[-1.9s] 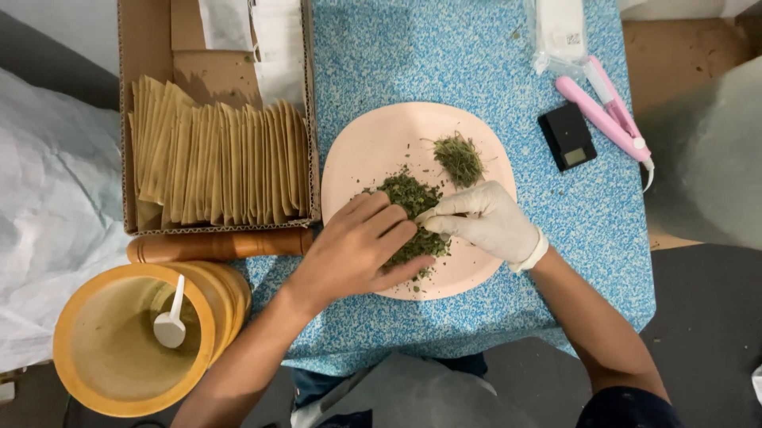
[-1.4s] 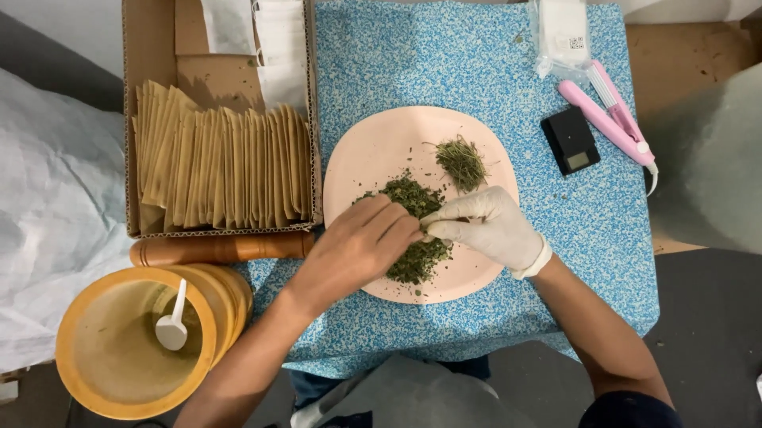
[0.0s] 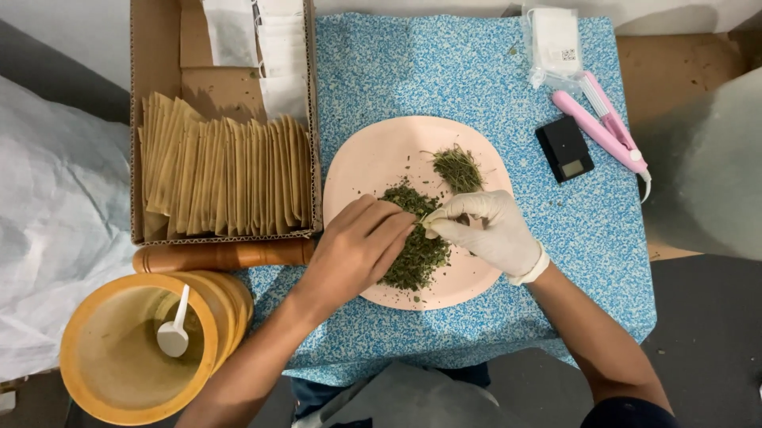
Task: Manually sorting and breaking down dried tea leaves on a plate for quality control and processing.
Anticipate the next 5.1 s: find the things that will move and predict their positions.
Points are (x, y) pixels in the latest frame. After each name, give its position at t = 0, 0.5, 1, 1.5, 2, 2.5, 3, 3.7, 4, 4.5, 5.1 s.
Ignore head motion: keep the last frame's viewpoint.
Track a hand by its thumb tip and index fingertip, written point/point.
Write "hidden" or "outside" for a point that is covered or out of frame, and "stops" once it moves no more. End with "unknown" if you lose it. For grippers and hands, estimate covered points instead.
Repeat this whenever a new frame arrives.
thin pale tea stem: (420, 222) (430, 226) (431, 220) (425, 228) (425, 220) (441, 199) hidden hidden hidden hidden hidden
short green tea stem: hidden hidden hidden hidden hidden (418, 211) (428, 217) (422, 212) (421, 213) (438, 197) hidden
left hand: (410, 228)/(416, 227) (400, 228)/(405, 235) (410, 225)/(422, 218) (414, 229)/(426, 227) (412, 224)/(421, 221) (405, 219)/(412, 214) (414, 225)/(422, 219) (415, 224)/(422, 218) (413, 221)/(419, 216) (409, 218)/(414, 215) (408, 221)/(398, 193)
right hand: (427, 227)/(426, 226) (437, 228)/(436, 232) (441, 225)/(440, 226) (428, 230)/(431, 229) (428, 224)/(431, 221) (444, 199)/(445, 198) (477, 158)/(478, 150) (427, 216)/(426, 208) (431, 216)/(430, 209) (443, 199)/(442, 193) (466, 165)/(475, 157)

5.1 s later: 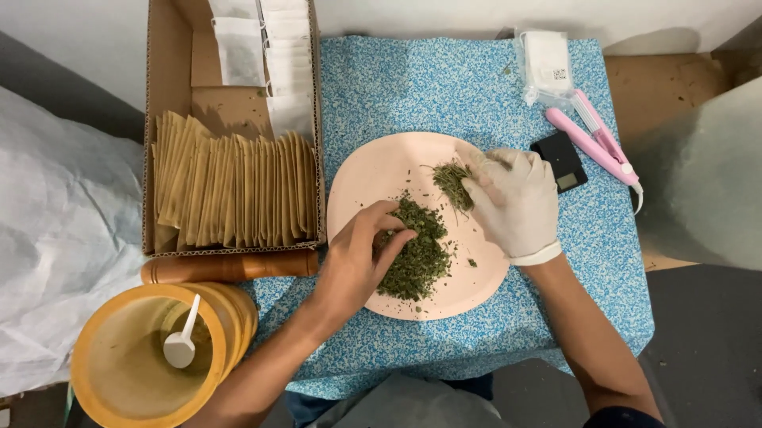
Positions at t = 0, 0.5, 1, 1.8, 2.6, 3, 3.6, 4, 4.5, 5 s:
left hand: (409, 232)/(399, 206) (411, 235)/(400, 201) (411, 234)/(393, 195) (404, 229)/(387, 192) (406, 227)/(408, 208) (415, 231)/(411, 207) (414, 228)/(414, 224) (404, 224)/(404, 221) (403, 223)/(397, 230) (403, 224)/(396, 228)
right hand: (463, 179)/(471, 170) (423, 244)/(417, 229) (415, 243)/(416, 238) (416, 234)/(416, 233) (436, 208)/(438, 208) (426, 221)/(427, 218) (427, 227)/(429, 226) (452, 197)/(449, 197) (473, 178)/(477, 179) (472, 178)/(477, 176)

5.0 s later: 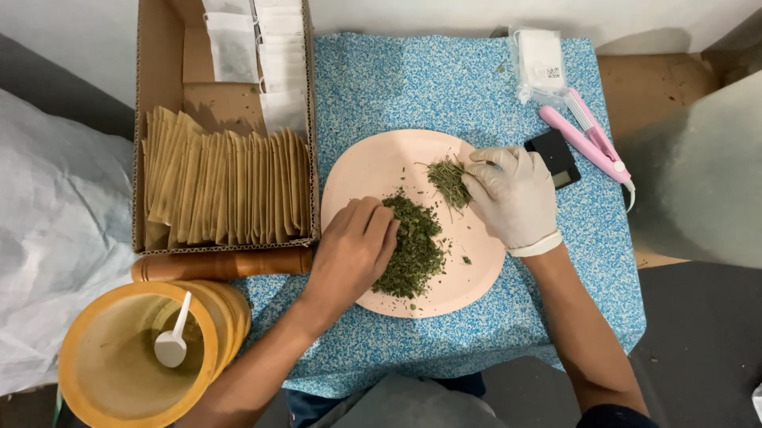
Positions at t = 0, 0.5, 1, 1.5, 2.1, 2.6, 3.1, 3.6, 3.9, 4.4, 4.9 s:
left hand: (396, 223)/(390, 228) (391, 220)/(382, 224) (385, 230)/(394, 218) (378, 224)/(399, 203) (382, 223)/(394, 196) (394, 229)/(394, 199) (405, 235)/(395, 199) (404, 238)/(407, 219) (404, 255)/(413, 248) (402, 247)/(409, 247) (403, 248)/(400, 252)
right hand: (465, 178)/(470, 176) (469, 169)/(473, 167) (420, 233)/(416, 229) (363, 303)/(374, 294) (376, 291)/(399, 289) (390, 294)/(402, 284) (389, 295)/(405, 281) (405, 272)/(411, 266) (420, 251)/(423, 249) (415, 249)/(422, 244) (409, 268)/(417, 254)

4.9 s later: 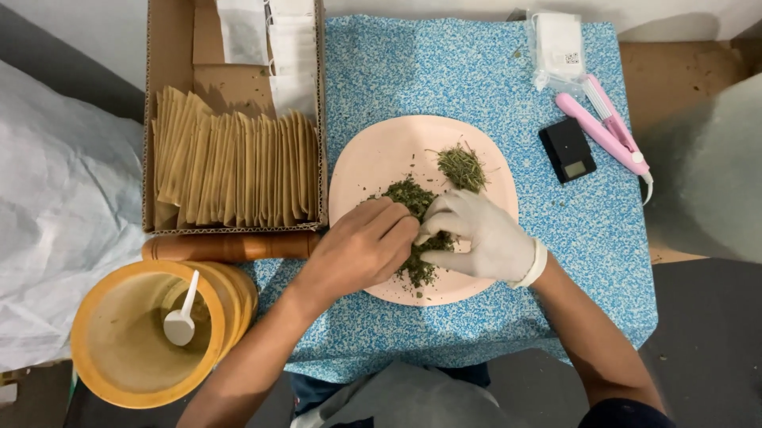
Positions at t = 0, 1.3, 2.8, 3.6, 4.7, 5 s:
left hand: (412, 232)/(409, 236) (410, 220)/(408, 219) (415, 218)/(414, 218) (407, 237)/(413, 233) (397, 237)/(394, 243) (402, 250)/(407, 247)
right hand: (417, 253)/(427, 240) (445, 200)/(442, 195) (482, 159)/(486, 168) (438, 211)/(441, 207) (432, 252)/(446, 240) (435, 251)/(436, 243)

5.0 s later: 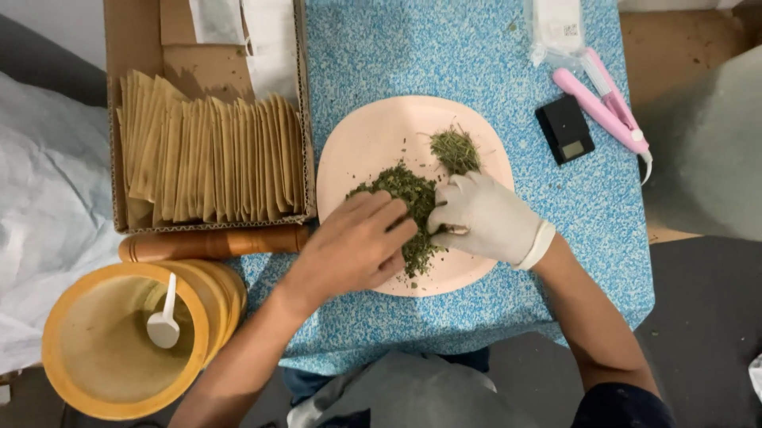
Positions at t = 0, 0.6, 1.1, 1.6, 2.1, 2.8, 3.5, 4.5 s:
left hand: (396, 239)/(401, 235) (402, 239)/(404, 236) (399, 227)/(402, 232) (401, 229)/(407, 236) (408, 232)/(413, 238) (407, 221)/(424, 217) (412, 220)/(423, 218) (407, 213)/(417, 214)
right hand: (429, 238)/(430, 230) (436, 239)/(433, 231) (432, 236)/(433, 231) (434, 236)/(435, 227) (436, 239)/(432, 237) (433, 214)/(431, 209) (424, 216)/(424, 211) (423, 215)/(419, 201)

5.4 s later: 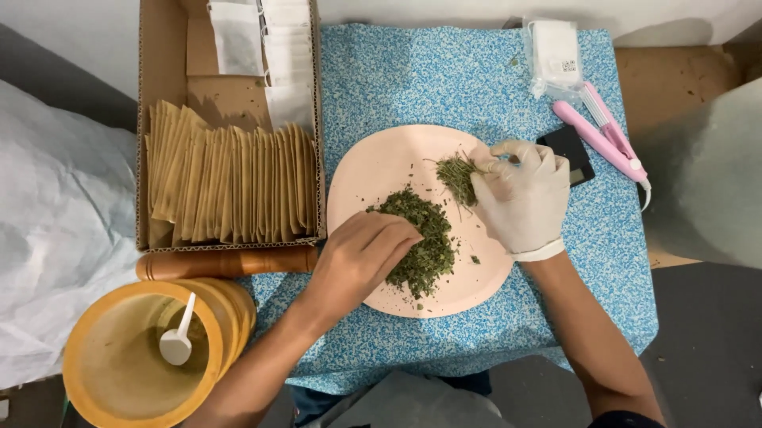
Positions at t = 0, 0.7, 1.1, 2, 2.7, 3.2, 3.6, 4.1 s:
long thin tea stem: hidden hidden hidden hidden (426, 230) (422, 220) (421, 218) (410, 220)
left hand: (416, 237)/(421, 234) (425, 244)/(422, 245) (419, 233)/(420, 229) (406, 253)/(436, 259) (418, 234)/(427, 229) (410, 228)/(417, 222) (409, 227)/(412, 221) (393, 221)/(396, 217)
right hand: (481, 169)/(488, 178) (424, 247)/(427, 239) (450, 202)/(451, 201) (490, 164)/(493, 167) (418, 246)/(421, 225) (430, 219)/(432, 212) (429, 217)/(432, 210) (426, 224)/(428, 218)

